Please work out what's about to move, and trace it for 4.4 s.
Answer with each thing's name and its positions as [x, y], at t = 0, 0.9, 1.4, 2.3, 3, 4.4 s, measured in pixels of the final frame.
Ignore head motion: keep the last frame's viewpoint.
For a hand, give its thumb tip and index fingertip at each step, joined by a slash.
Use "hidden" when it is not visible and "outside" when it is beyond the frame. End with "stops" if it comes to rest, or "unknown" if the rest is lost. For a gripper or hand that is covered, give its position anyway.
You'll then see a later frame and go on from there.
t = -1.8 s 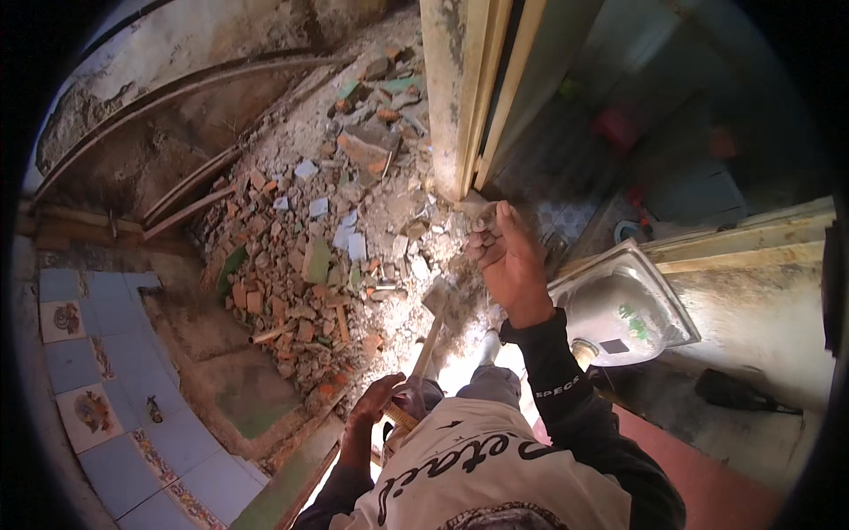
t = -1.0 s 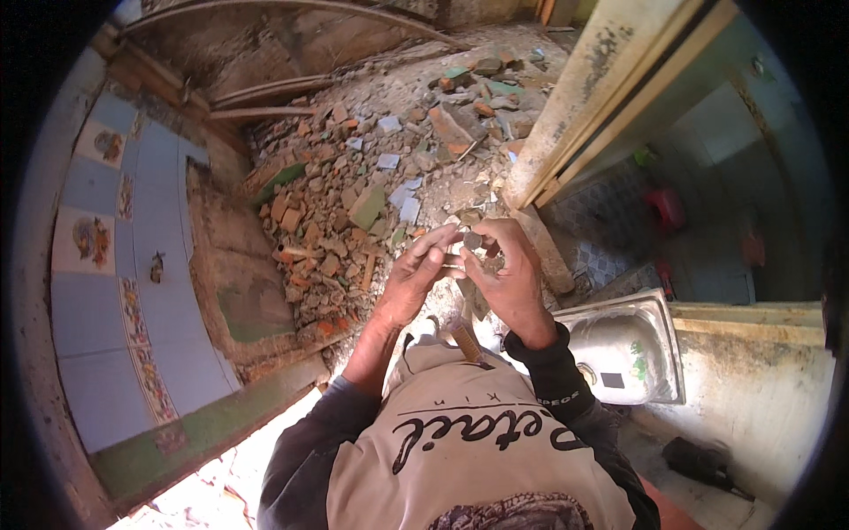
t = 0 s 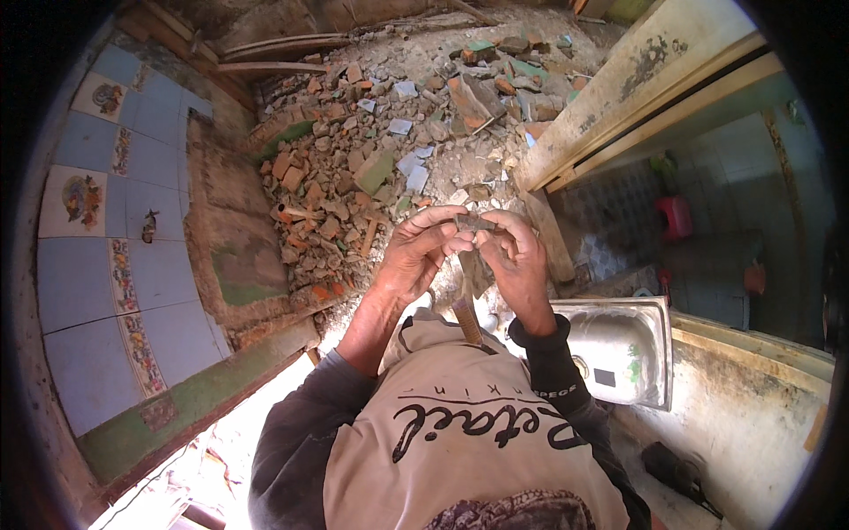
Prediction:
small flat metal piece: [474, 223] [471, 238] [463, 248] [467, 237] [461, 252] hidden
left hand: [450, 228]/[462, 210] [454, 243]/[463, 232] [453, 247]/[459, 238] [453, 239]/[469, 235] [440, 241]/[459, 247] [171, 262]/[161, 259]
right hand: [481, 237]/[486, 217] [492, 243]/[485, 238] [483, 251]/[478, 248] [475, 254]/[477, 234] [479, 239]/[474, 250] [479, 275]/[486, 258]

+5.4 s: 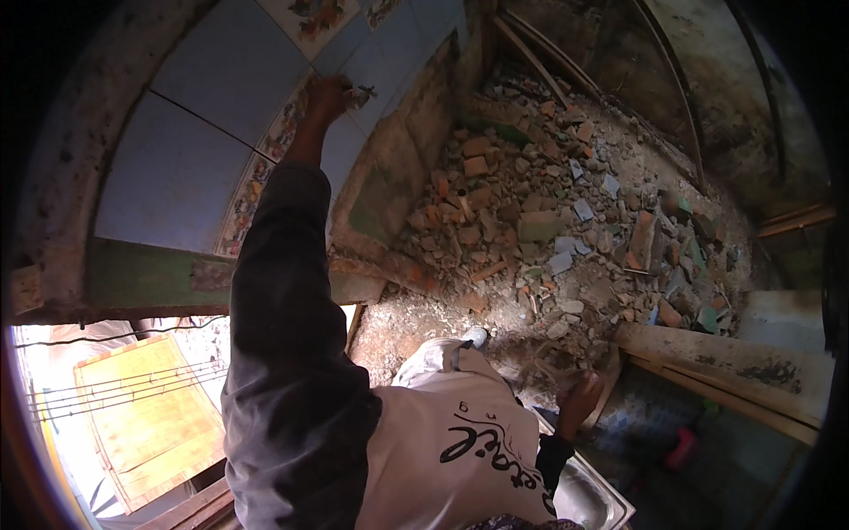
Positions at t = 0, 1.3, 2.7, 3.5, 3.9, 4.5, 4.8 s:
shovel with wooden shaft and purple D-grip: hidden hidden [496, 399] [479, 403] [474, 392] [503, 363] [563, 324]
left hand: [351, 90]/[346, 85] [351, 83]/[330, 91] [501, 380]/[497, 384] [481, 413]/[479, 414] [473, 404]/[471, 403] [502, 366]/[500, 368] [556, 332]/[553, 332]
right hand: [585, 375]/[594, 373] [575, 380]/[586, 378] [536, 450]/[540, 445] [464, 495]/[456, 486] [447, 491]/[439, 484] [471, 442]/[463, 434] [499, 407]/[494, 399]

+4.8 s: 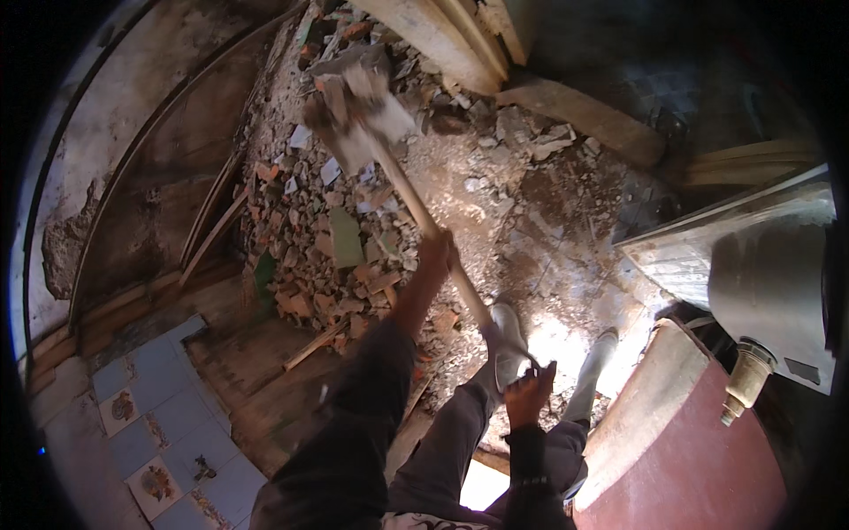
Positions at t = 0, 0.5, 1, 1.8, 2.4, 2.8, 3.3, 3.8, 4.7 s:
shovel with wooden shaft and purple D-grip: [427, 228] [432, 271] [545, 369] [470, 257] [388, 218] [556, 349] [610, 320] [605, 327] [580, 317]
left hand: [449, 233]/[448, 238] [456, 275]/[455, 284] [568, 398]/[564, 399] [476, 244]/[475, 248] [403, 216]/[395, 222] [572, 366]/[569, 370] [620, 329]/[618, 335] [608, 314]/[606, 322] [588, 318]/[587, 324]
right hand: [554, 365]/[532, 375] [555, 411]/[533, 412] [611, 523]/[590, 526] [567, 373]/[547, 385] [505, 360]/[490, 371] [627, 496]/[606, 502] [659, 473]/[642, 480] [645, 489]/[629, 490] [641, 473]/[623, 478]

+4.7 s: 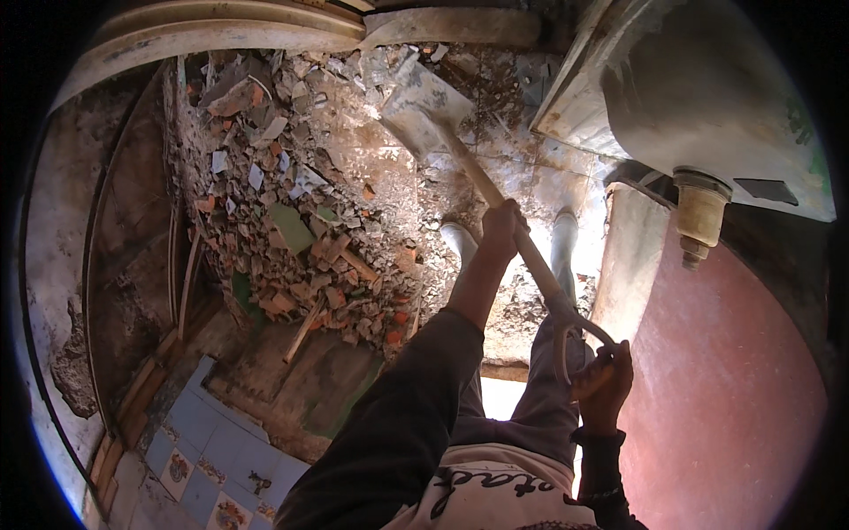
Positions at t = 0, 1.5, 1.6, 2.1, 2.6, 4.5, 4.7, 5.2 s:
shovel with wooden shaft and purple D-grip: [497, 205] [389, 277] [343, 271] [225, 320] [362, 380] [379, 384] [387, 387] [405, 385]
left hand: [516, 204]/[517, 210] [412, 270]/[410, 274] [371, 266]/[369, 269] [271, 274]/[272, 275] [422, 299]/[418, 296] [379, 510]/[388, 499] [396, 506]/[407, 496] [421, 492]/[436, 487]
right hand: [623, 345]/[604, 354] [538, 381]/[536, 385] [535, 372]/[522, 382] [408, 458]/[399, 475] outside/[329, 528] [378, 265]/[387, 266] [399, 304]/[409, 298] [430, 338]/[440, 334]

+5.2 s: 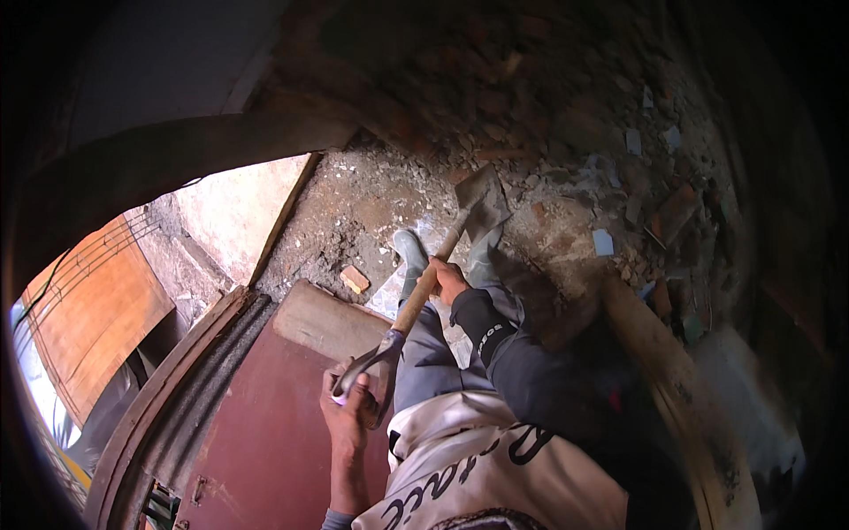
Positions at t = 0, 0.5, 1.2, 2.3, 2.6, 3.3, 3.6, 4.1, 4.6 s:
shovel with wooden shaft and purple D-grip: [431, 274] [424, 264] [383, 283] [349, 243] [335, 253] [333, 243] [336, 237] [346, 263] [370, 270]
small sledgehammer with wooden handle: hidden hidden hidden [484, 165] [477, 163] [454, 181] [380, 171] [374, 166] [374, 166]
left hand: [362, 375]/[351, 369] [371, 348]/[359, 339] [370, 351]/[362, 335] [216, 315]/[209, 308] [201, 317]/[194, 313] [205, 294]/[214, 308] [222, 296]/[227, 306] [228, 343]/[228, 351] [250, 359]/[263, 373]
right hand: [430, 257]/[429, 266] [434, 256]/[430, 264] [386, 266]/[385, 275] [482, 183]/[478, 164] [468, 169]/[471, 158] [456, 187]/[457, 189] [414, 168]/[415, 172] [360, 239]/[358, 246] [375, 253]/[374, 261]

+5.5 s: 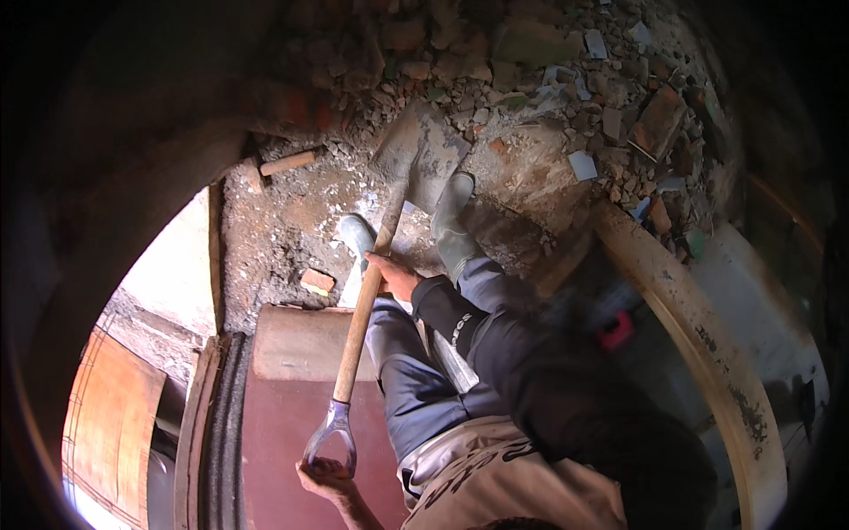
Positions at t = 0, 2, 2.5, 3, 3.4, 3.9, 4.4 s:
shovel with wooden shaft and purple D-grip: [374, 272] hidden hidden hidden [365, 299] [343, 296] [366, 283]
green painted plaster slab: [533, 40] [557, 51] [724, 227] hidden hidden hidden hidden
right hand: [370, 254]/[369, 257] [541, 52]/[546, 53] [709, 240]/[733, 234] [491, 207]/[488, 194] [365, 245]/[369, 252] [341, 258]/[345, 263] [357, 250]/[361, 255]

